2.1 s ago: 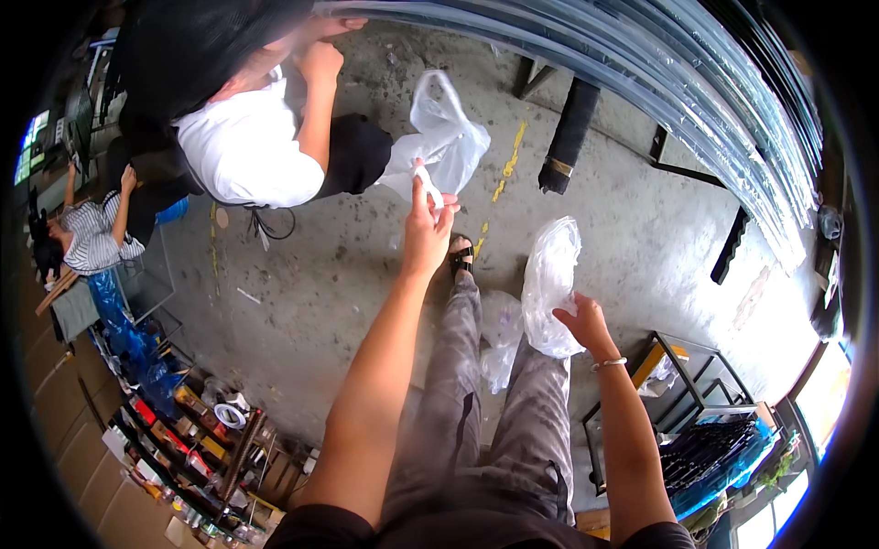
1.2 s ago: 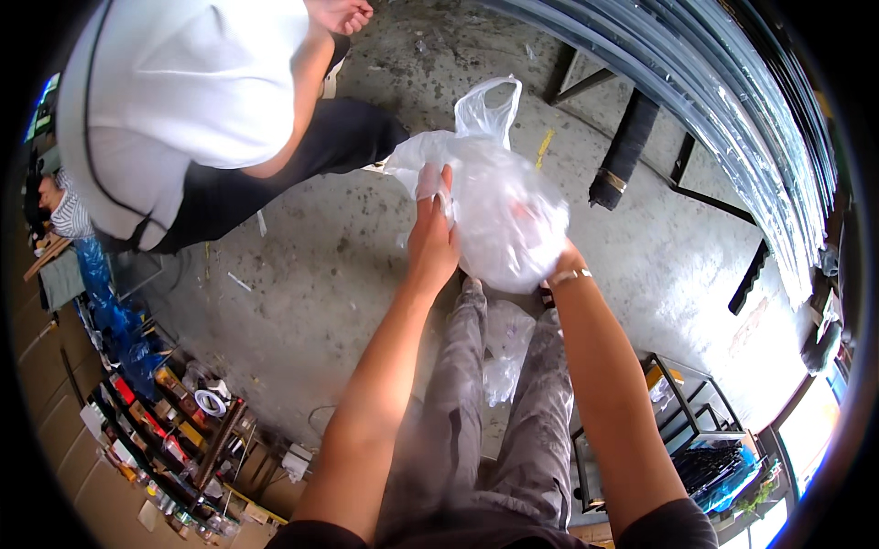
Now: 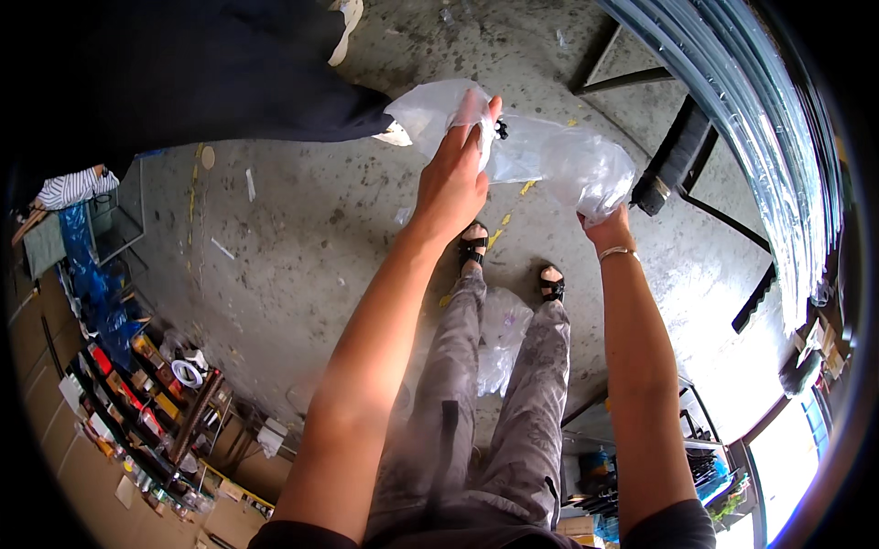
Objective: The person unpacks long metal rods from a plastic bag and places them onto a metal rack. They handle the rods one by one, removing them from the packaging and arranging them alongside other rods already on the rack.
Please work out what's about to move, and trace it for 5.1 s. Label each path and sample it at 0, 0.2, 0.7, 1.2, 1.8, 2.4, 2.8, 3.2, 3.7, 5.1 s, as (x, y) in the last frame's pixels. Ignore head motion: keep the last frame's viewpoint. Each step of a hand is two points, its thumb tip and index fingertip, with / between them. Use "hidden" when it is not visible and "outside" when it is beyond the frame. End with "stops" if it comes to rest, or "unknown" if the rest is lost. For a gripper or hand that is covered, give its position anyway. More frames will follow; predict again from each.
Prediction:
white plastic carrier bag: (467, 126) (497, 134) (494, 136) (462, 131) (455, 147) (475, 129) (445, 143) (467, 120) (464, 117) (454, 105)
clear plastic bag: (586, 174) (594, 176) (593, 183) (574, 188) (529, 218) (480, 220) (446, 243) (444, 209) (412, 179) (415, 161)
left hand: (471, 169)/(497, 105) (477, 166)/(501, 104) (477, 168)/(495, 108) (477, 174)/(497, 114) (437, 199)/(418, 180) (422, 209)/(425, 180) (410, 240)/(425, 197) (416, 213)/(412, 185) (397, 202)/(371, 175) (394, 192)/(368, 162)
right hand: (606, 177)/(598, 165) (592, 188)/(590, 172) (611, 185)/(600, 173) (585, 194)/(572, 182) (524, 234)/(538, 225) (580, 237)/(565, 225) (487, 174)/(481, 169) (514, 100)/(504, 75) (508, 92)/(503, 80) (508, 104)/(517, 105)

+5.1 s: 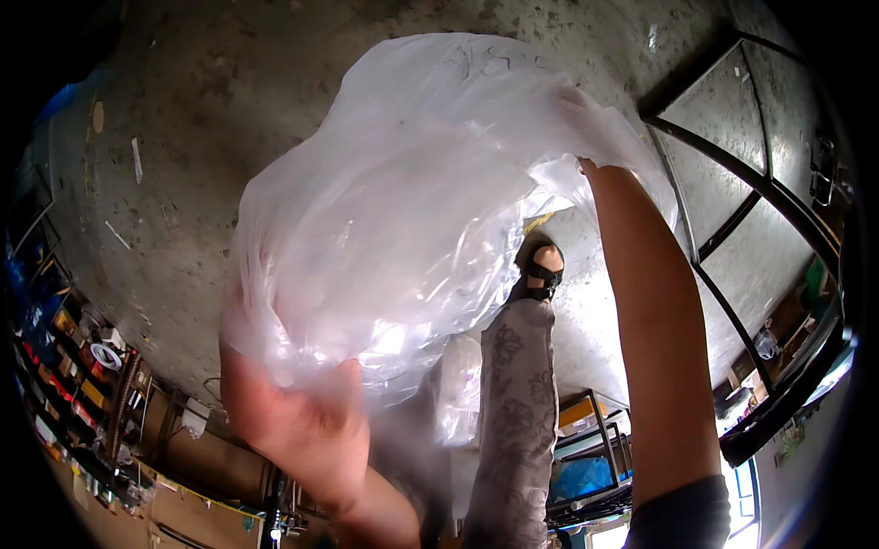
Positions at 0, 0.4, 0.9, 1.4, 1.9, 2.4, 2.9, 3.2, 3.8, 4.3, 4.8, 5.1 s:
white plastic carrier bag: (481, 89) (502, 86) (539, 129) (577, 141) (595, 152) (572, 144) (587, 129) (575, 120) (577, 158) (393, 450) (633, 417) (633, 417)
clear plastic bag: (378, 261) (378, 248) (369, 249) (371, 258) (383, 246) (355, 249) (372, 233) (363, 234) (389, 247) (462, 314) (473, 316) (506, 350)
small black and white end caps: hidden hidden hidden hidden hidden hidden hidden hidden hidden (585, 220) (574, 392) (482, 344)
left hand: (322, 348)/(251, 272) (332, 339)/(245, 257) (306, 316)/(236, 262) (318, 327)/(241, 272) (323, 325)/(243, 271) (303, 314)/(210, 271) (321, 309)/(219, 266) (313, 312)/(226, 271) (338, 331)/(249, 267) (361, 350)/(290, 298) (385, 342)/(345, 283) (414, 373)/(396, 314)
right hand: (552, 99)/(558, 100) (530, 112)/(532, 102) (501, 129)/(504, 113) (539, 98)/(539, 98) (559, 92)/(559, 97) (496, 97)/(503, 87) (535, 80)/(539, 80) (533, 79)/(534, 76) (489, 125)/(490, 116) (560, 221)/(558, 210) (591, 380)/(575, 363) (480, 314)/(473, 299)

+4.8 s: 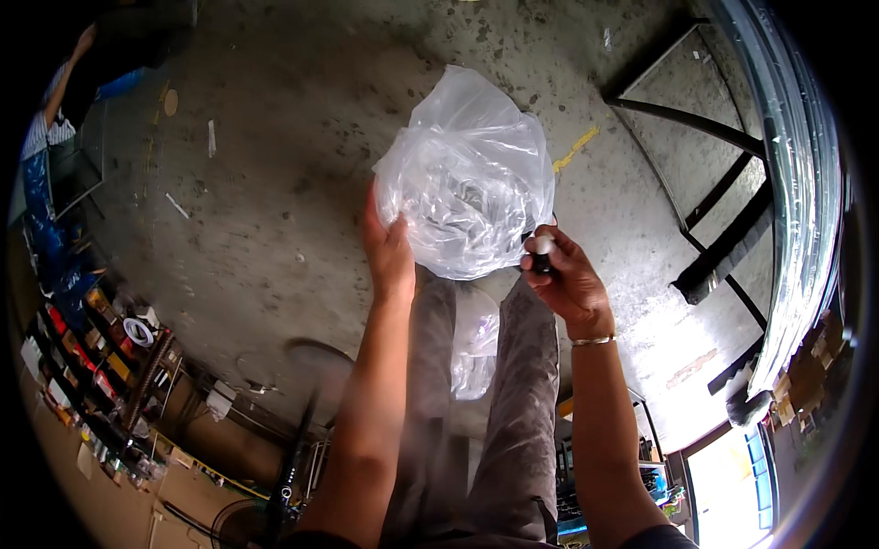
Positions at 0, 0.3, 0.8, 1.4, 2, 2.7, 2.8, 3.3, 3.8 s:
clear plastic bag: (464, 203) (515, 253) (505, 319) (560, 462) hidden hidden hidden (573, 5) outside
small black and white end caps: (540, 253) (478, 246) (498, 219) (522, 224) (528, 217) (540, 203) (572, 166) (593, 105) hidden
left hand: (406, 218)/(383, 180) (423, 234)/(413, 191) (401, 234)/(386, 187) (445, 326)/(439, 281) (403, 318)/(390, 284) (307, 244)/(274, 187) (325, 194)/(262, 114) (414, 317)/(367, 272) (442, 385)/(417, 356)
right hand: (550, 241)/(537, 229) (475, 218)/(471, 211) (503, 232)/(515, 199) (507, 296)/(529, 206) (556, 279)/(592, 231) (598, 236)/(581, 222) (626, 208)/(600, 188) (631, 109)/(618, 107) (609, 47)/(591, 45)

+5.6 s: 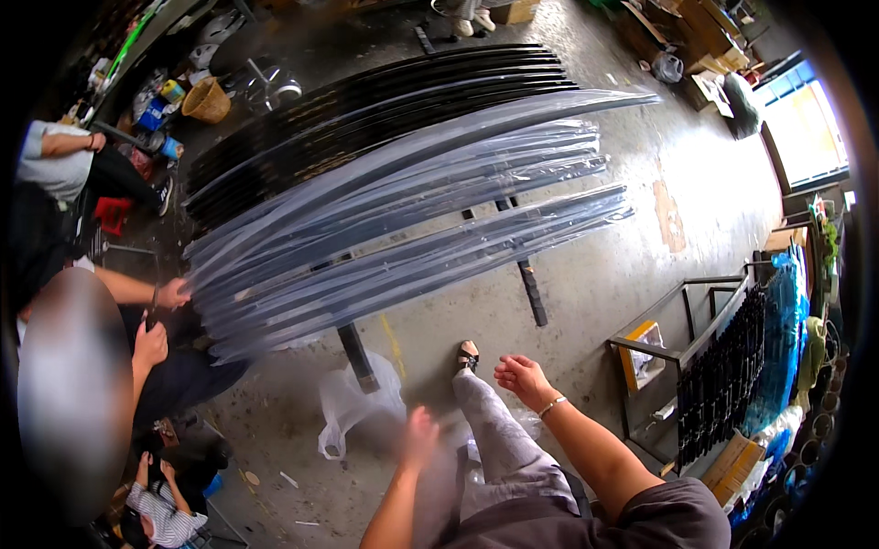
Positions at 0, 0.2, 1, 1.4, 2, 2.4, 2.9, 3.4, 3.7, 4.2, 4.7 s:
thin bundle of plastic-sleeved rods: (426, 268) (426, 268) (406, 295) (392, 291) (431, 317) (539, 259) (623, 154) (628, 109) (608, 126) (512, 243) (421, 286)
left hand: (435, 429)/(422, 410) (437, 415)/(425, 394) (423, 282)/(404, 236) (430, 292)/(419, 256) (456, 309)/(444, 275) (557, 263)/(532, 232) (646, 153)/(613, 139) (643, 109)/(613, 110) (644, 139)/(620, 151) (575, 218)/(556, 231) (452, 254)/(443, 272)
right hand: (507, 360)/(503, 360) (516, 361)/(511, 364) (449, 273)/(436, 280) (450, 257)/(432, 264) (483, 277)/(463, 278) (567, 235)/(554, 233) (633, 120)/(625, 125) (621, 81)/(616, 87) (622, 135)/(614, 125) (557, 244)/(551, 225) (424, 287)/(434, 270)

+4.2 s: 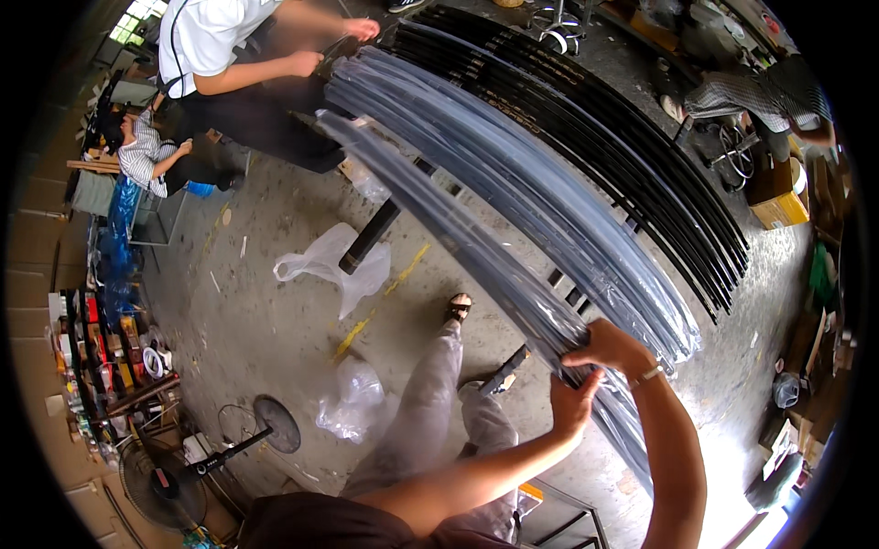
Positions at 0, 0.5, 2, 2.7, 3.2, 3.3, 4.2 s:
thin bundle of plastic-sleeved rods: (549, 323) (467, 258) (430, 232) stops
thick bundle of plastic-sleeved rods: (536, 185) (536, 185) (515, 201) (499, 206) (515, 232) (527, 242) (693, 366)
left hand: (601, 371)/(580, 358) (509, 271)/(490, 273) (513, 197)/(514, 202) (536, 218)/(539, 216) (587, 305)/(587, 296) (598, 330)/(597, 320) (688, 464)/(679, 455)
right hand: (567, 365)/(584, 351) (466, 262)/(489, 264) (531, 198)/(552, 168) (547, 228)/(552, 202) (595, 321)/(607, 284) (604, 347)/(618, 308) (667, 486)/(687, 455)

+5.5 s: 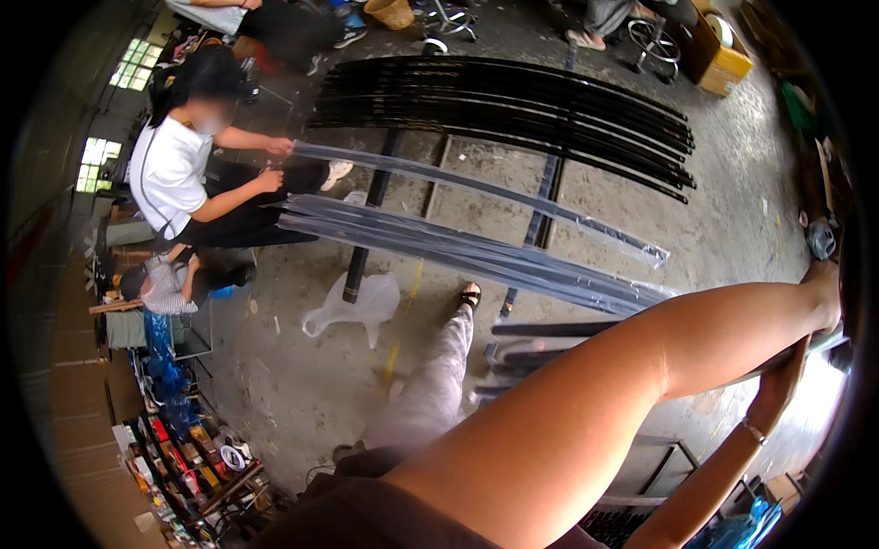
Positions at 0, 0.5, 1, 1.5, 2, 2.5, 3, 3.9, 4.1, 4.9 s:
thick bundle of plastic-sleeved rods: (714, 360) (581, 275) (510, 272) (500, 252) (486, 256) (471, 252) (460, 242) (512, 246) stops
single plastic-sleeved rod: (488, 188) (488, 188) (488, 188) (488, 188) (488, 188) (488, 188) (488, 188) (488, 188) (488, 188) (498, 210)
left hand: (810, 320)/(811, 307) (652, 298)/(657, 292) (505, 252)/(526, 239) (471, 218)/(487, 219) (446, 217)/(460, 218) (452, 220)/(463, 214) (471, 208)/(476, 195) (460, 232)/(465, 197) (457, 230)/(464, 196) (487, 215)/(482, 215)
right hand: (803, 333)/(793, 317) (637, 297)/(626, 277) (488, 243)/(503, 244) (451, 220)/(465, 228) (428, 224)/(438, 230) (434, 221)/(437, 230) (433, 225)/(425, 225) (586, 259)/(596, 249) (661, 267)/(670, 259) (706, 262)/(705, 256)

